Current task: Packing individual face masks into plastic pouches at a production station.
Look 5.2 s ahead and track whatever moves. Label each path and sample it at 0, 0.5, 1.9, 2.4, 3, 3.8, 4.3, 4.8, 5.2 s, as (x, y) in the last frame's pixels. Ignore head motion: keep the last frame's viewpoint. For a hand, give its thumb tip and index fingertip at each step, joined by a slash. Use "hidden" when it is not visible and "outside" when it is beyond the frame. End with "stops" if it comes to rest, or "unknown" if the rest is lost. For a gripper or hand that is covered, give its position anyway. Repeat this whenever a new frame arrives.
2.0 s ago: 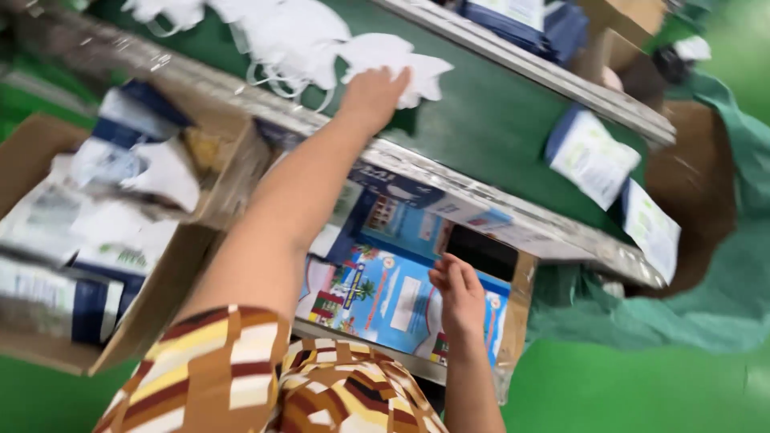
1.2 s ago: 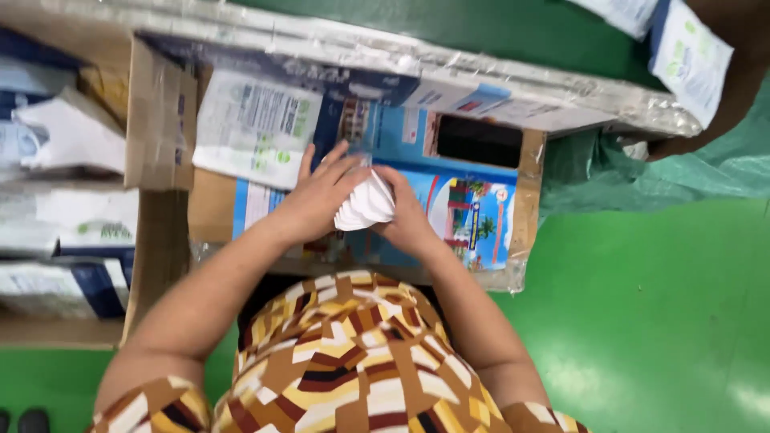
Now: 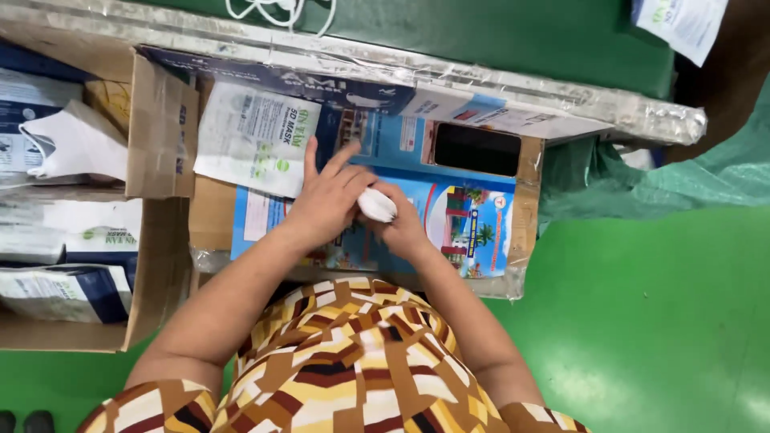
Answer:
stack of white face masks: (377, 206) (375, 196) (380, 183) hidden hidden hidden hidden hidden hidden
stack of white face masks: (283, 8) (283, 8) (283, 8) (283, 8) (283, 8) outside (405, 138) (336, 170) (335, 177)
white and navy plastic pouch: (262, 141) (262, 141) (319, 160) (336, 229) (337, 242) outside stops
left hand: (358, 205)/(369, 177) (362, 210)/(380, 170) (353, 186)/(349, 183) (359, 184)/(352, 181) (359, 194)/(356, 189) outside (334, 160)/(348, 131) (309, 180)/(321, 152) (317, 189)/(327, 167)
right hand: (365, 215)/(375, 188) (366, 212)/(372, 189) (369, 203)/(368, 193) (372, 225)/(361, 212) (367, 208)/(364, 192) (460, 160)/(449, 153) (451, 133)/(435, 110) (444, 169)/(432, 168) (437, 172)/(434, 166)

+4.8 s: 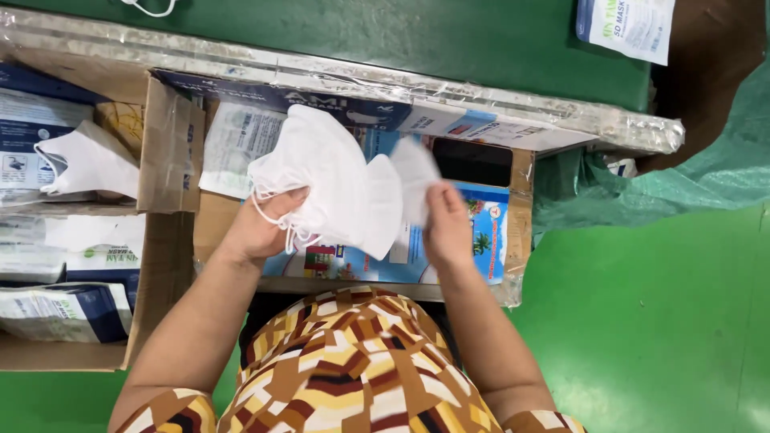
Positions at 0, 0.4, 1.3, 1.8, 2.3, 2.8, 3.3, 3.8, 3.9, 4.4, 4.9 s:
stack of white face masks: (331, 183) (325, 188) (370, 211) (386, 224) (387, 188) (353, 205) (373, 203) hidden hidden hidden hidden
stack of white face masks: (285, 18) (285, 18) (285, 18) (285, 18) (285, 18) (285, 18) (285, 18) (285, 18) (285, 18) (285, 18) outside
white and navy plastic pouch: (241, 149) (241, 149) (241, 149) (241, 149) (241, 149) (302, 163) (334, 228) (329, 228) (335, 222) (357, 198) (640, 26)
left hand: (305, 195)/(316, 168) (313, 204)/(323, 183) (356, 225)/(369, 187) (327, 196)/(333, 164) (312, 179)/(306, 167) (342, 199)/(330, 190) (343, 189)/(338, 171) (343, 183)/(338, 184) (338, 178)/(334, 178) (332, 158)/(330, 149) outside
right hand: (436, 183)/(424, 183) (430, 186)/(426, 181) (361, 229)/(365, 207) (411, 231)/(399, 220) (400, 204)/(402, 178) (360, 215)/(365, 195) (361, 230)/(354, 215) (359, 227)/(358, 222) (362, 223)/(363, 209) (413, 196)/(413, 193) (449, 185)/(437, 178)

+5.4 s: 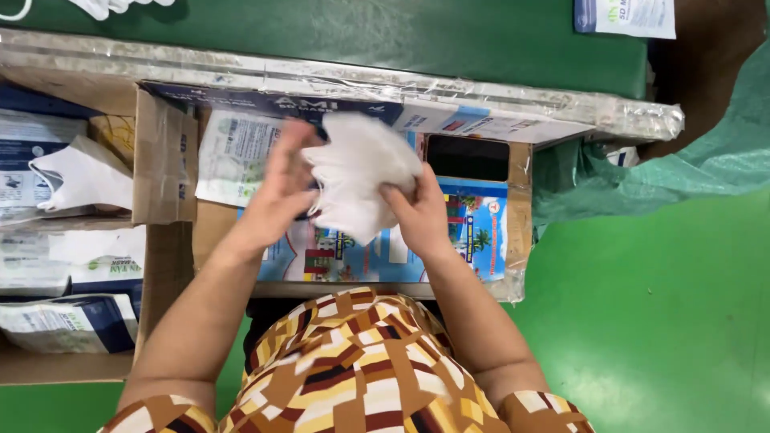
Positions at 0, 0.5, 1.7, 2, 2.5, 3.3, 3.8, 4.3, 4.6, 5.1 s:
stack of white face masks: (361, 174) (366, 186) (367, 206) (374, 199) (371, 209) (359, 201) (364, 191) (358, 203) hidden hidden
white and navy plastic pouch: (244, 156) (244, 156) (244, 156) (244, 156) (244, 156) (257, 164) (271, 181) (306, 229) (313, 219) (323, 244)
left hand: (320, 197)/(304, 139) (340, 221)/(356, 185) (345, 207)/(358, 185) (355, 226)/(371, 171) (344, 212)/(364, 182) (296, 164)/(283, 169) (344, 200)/(331, 202) (330, 180)/(325, 168) (348, 199)/(349, 201) (349, 210)/(341, 206)
right hand: (386, 198)/(395, 173) (363, 235)/(413, 171) (372, 211)/(386, 184) (360, 220)/(393, 169) (364, 221)/(367, 202) (383, 218)/(372, 200) (361, 204)/(359, 194) (354, 228)/(358, 210) (355, 234)/(350, 226) (361, 216)/(362, 214)

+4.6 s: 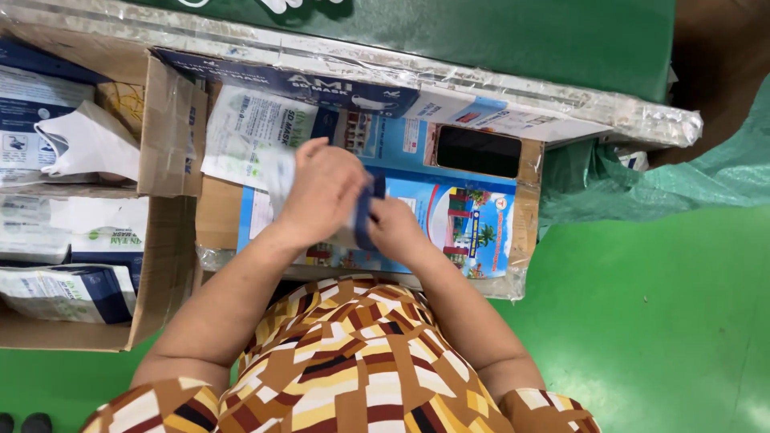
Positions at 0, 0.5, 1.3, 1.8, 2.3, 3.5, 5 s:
stack of white face masks: (295, 5) (295, 5) (356, 2) (368, 184) (379, 202) (423, 198) hidden
white and navy plastic pouch: (331, 204) (340, 231) (648, 25) (648, 25) (648, 25) hidden hidden
white and navy plastic pouch: (262, 135) (262, 135) (262, 135) (262, 135) (262, 135) (262, 135) (330, 225)
left hand: (360, 187)/(360, 188) (360, 197)/(352, 193) (326, 7)/outside (349, 205)/(332, 131) (361, 205)/(379, 165) (312, 166)/(309, 143) (349, 179)/(346, 180)
right hand: (363, 222)/(358, 214) (370, 205)/(371, 202) (457, 169)/(452, 150) (382, 202)/(402, 169) (360, 218)/(377, 177) (433, 191)/(425, 188) (361, 220)/(353, 207)

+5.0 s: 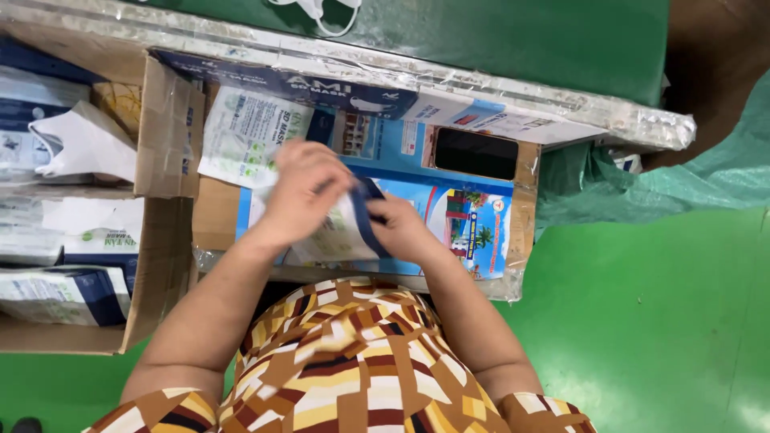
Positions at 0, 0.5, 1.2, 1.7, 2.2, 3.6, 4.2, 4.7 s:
stack of white face masks: (319, 10) (319, 10) (319, 10) (319, 10) (364, 11) (375, 183) (369, 174) (428, 228)
white and navy plastic pouch: (337, 225) (340, 232) (348, 218) (564, 50) (702, 44) hidden hidden hidden
left hand: (351, 179)/(349, 180) (362, 201)/(358, 190) (351, 192)/(352, 185) (328, 35)/outside (324, 30)/(334, 11) (358, 200)/(374, 161) (350, 194)/(366, 160) (311, 163)/(309, 139)
right hand: (362, 220)/(354, 207) (372, 202)/(371, 184) (378, 209)/(384, 207) (477, 157)/(460, 142) (444, 169)/(439, 147) (365, 205)/(375, 178) (362, 201)/(378, 169) (408, 195)/(402, 191)

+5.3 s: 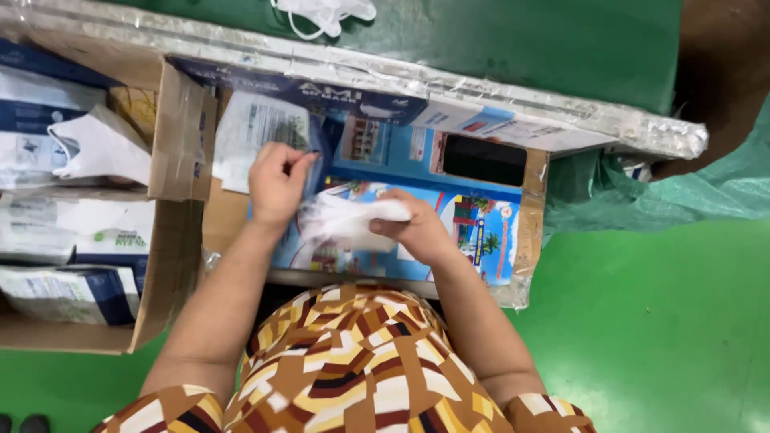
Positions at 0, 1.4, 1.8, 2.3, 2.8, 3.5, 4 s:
stack of white face masks: (325, 13) (325, 13) (325, 13) (325, 13) outside (386, 162) (375, 187)
white and navy plastic pouch: (283, 144) (345, 208) (347, 233) (362, 215) outside stops
left hand: (315, 153)/(302, 158) (342, 165)/(337, 163) (356, 200)/(352, 191) (347, 171)/(345, 162) outside (354, 174)/(352, 150) (355, 217)/(362, 153)
right hand: (376, 218)/(374, 201) (357, 222)/(353, 207) (368, 203)/(367, 197) (396, 194)/(395, 193) (435, 174)/(424, 166) (389, 196)/(418, 154) (370, 210)/(402, 160)

